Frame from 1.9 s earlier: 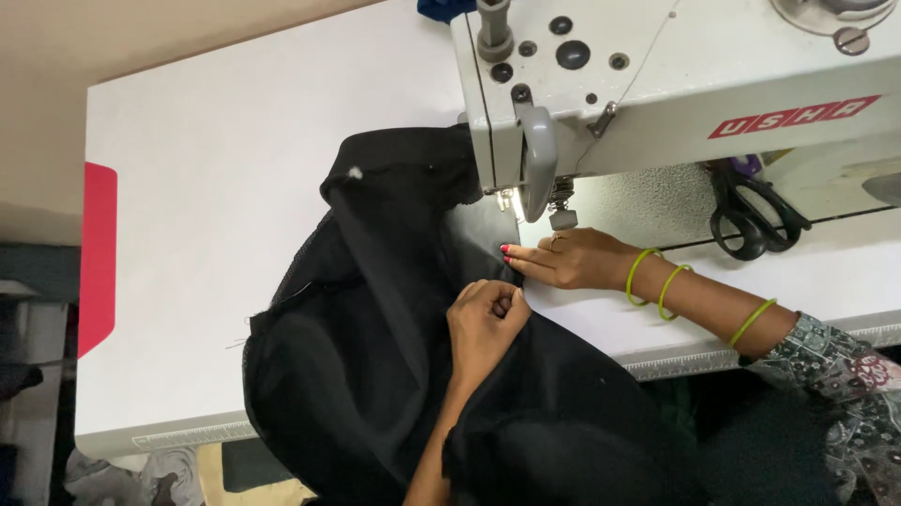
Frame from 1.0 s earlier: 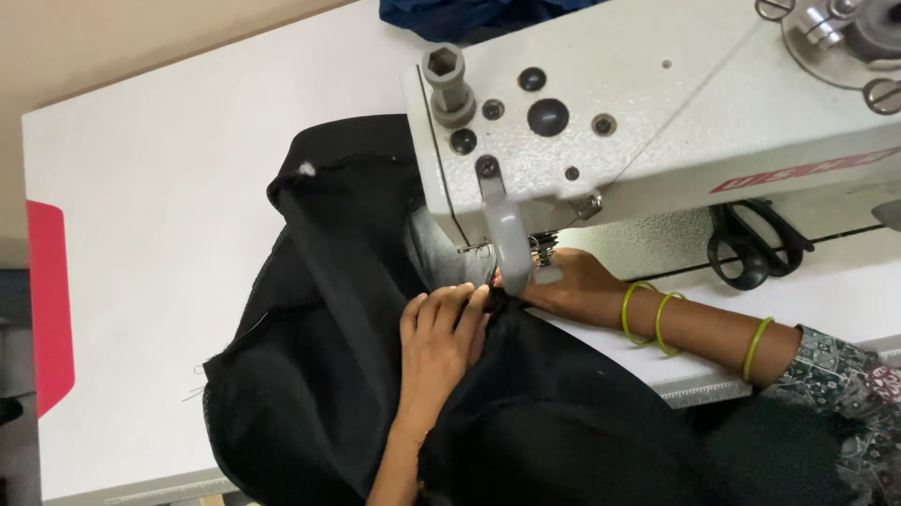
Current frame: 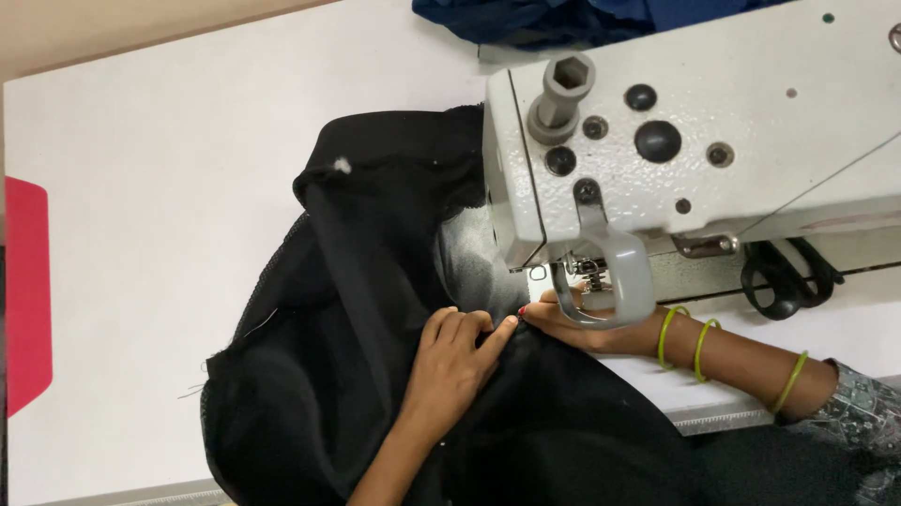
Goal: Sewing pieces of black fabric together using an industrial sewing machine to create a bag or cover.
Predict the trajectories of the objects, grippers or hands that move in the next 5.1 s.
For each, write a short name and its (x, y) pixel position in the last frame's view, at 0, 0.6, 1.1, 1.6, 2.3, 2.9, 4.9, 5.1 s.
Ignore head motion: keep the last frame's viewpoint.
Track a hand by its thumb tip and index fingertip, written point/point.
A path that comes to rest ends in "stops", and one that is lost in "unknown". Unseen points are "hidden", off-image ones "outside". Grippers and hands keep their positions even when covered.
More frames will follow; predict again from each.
black fabric cover: (408, 344) (401, 327) (384, 294) (376, 304) (369, 284) (337, 278) (320, 219) (340, 181)
left hand: (492, 350)/(513, 316) (483, 330)/(509, 296) (476, 280)/(507, 259) (537, 441)/(522, 429) (337, 294)/(322, 252) (455, 467)/(439, 461) unknown
right hand: (569, 312)/(533, 309) (572, 291)/(554, 283) (578, 291)/(568, 282) (584, 294)/(581, 289) (550, 306)/(550, 291) (553, 293)/(553, 287) (555, 295)/(548, 288) (562, 285)/(562, 283)

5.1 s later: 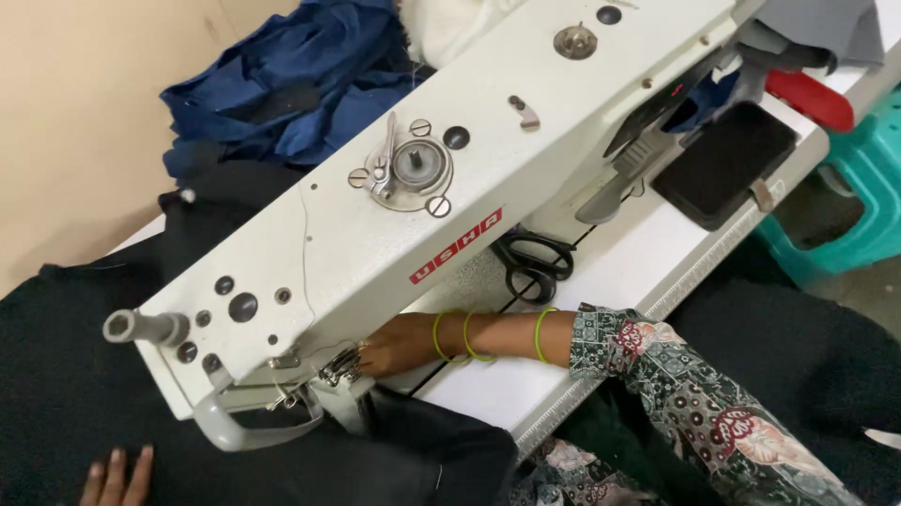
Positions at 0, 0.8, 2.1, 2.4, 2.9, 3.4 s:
black fabric cover: (113, 394) (179, 475) (148, 413) (159, 395) (172, 448) (146, 479)
black-handled scissors: (531, 261) (531, 261) (531, 261) (531, 261) (531, 261) (538, 282)
right hand: (377, 363)/(378, 361) (397, 379)/(392, 376) (374, 396)/(362, 385) (377, 407)/(369, 396) (405, 407)/(392, 389) (541, 311)/(533, 282)

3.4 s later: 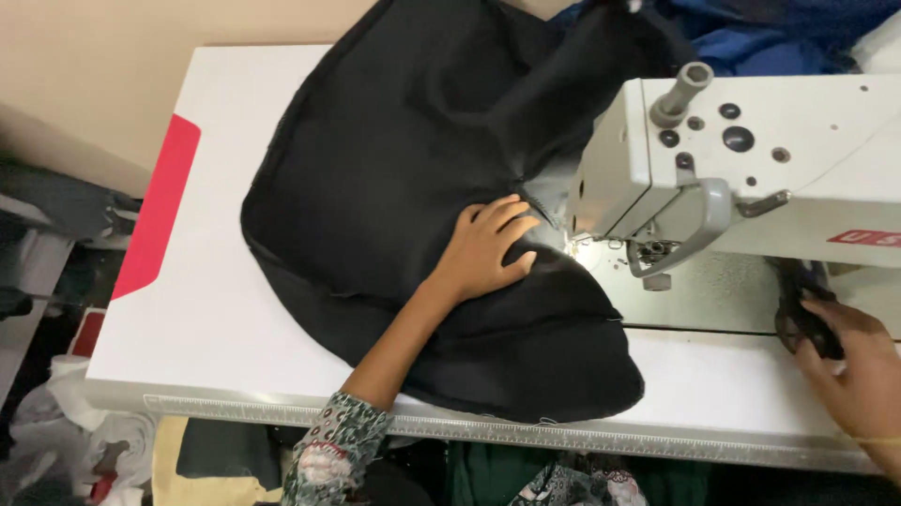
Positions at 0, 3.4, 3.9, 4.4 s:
black fabric cover: (429, 197) outside (813, 385) (790, 400)
black-handled scissors: (802, 312) outside stops
left hand: (528, 258)/(531, 222) outside outside (699, 302)/(716, 301)
right hand: (802, 333)/(817, 304) outside (768, 459)/(742, 449) (765, 456)/(747, 477)

